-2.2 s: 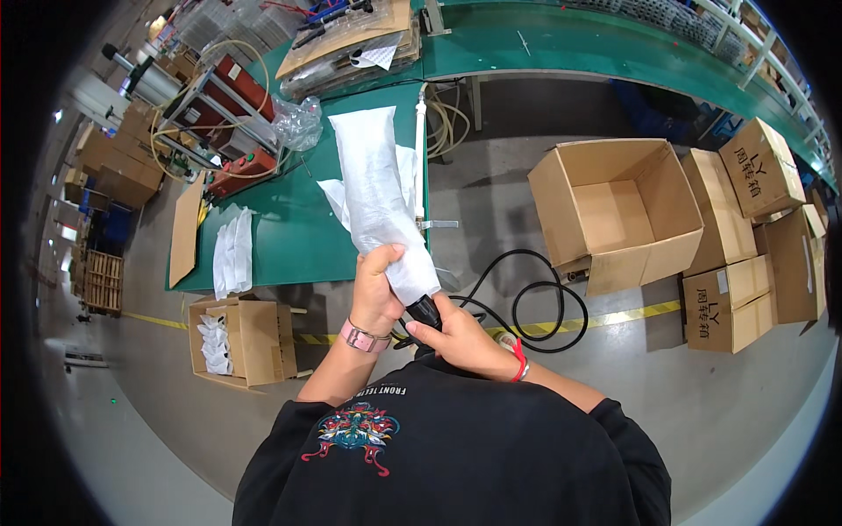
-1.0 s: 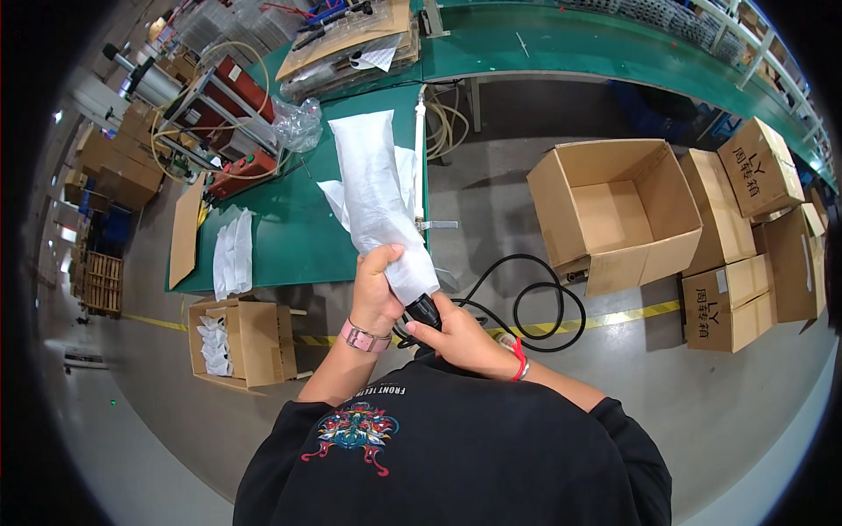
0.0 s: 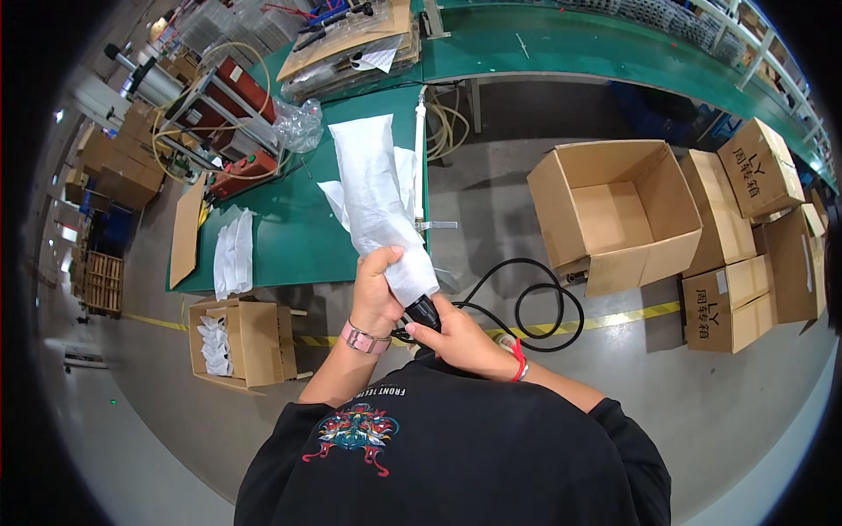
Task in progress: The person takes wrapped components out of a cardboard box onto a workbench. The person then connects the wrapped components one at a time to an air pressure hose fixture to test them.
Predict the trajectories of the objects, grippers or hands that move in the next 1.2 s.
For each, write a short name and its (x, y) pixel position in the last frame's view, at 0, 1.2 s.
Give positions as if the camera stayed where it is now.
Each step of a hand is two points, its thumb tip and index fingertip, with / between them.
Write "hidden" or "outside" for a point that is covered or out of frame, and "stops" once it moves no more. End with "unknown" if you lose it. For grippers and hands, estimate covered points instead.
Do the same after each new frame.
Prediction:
white-wrapped component: (376, 209) (399, 215)
black air hose with connector: (424, 313) (432, 298)
left hand: (395, 254)/(406, 237) (395, 225)/(411, 214)
right hand: (417, 330)/(422, 313) (430, 318)/(435, 287)

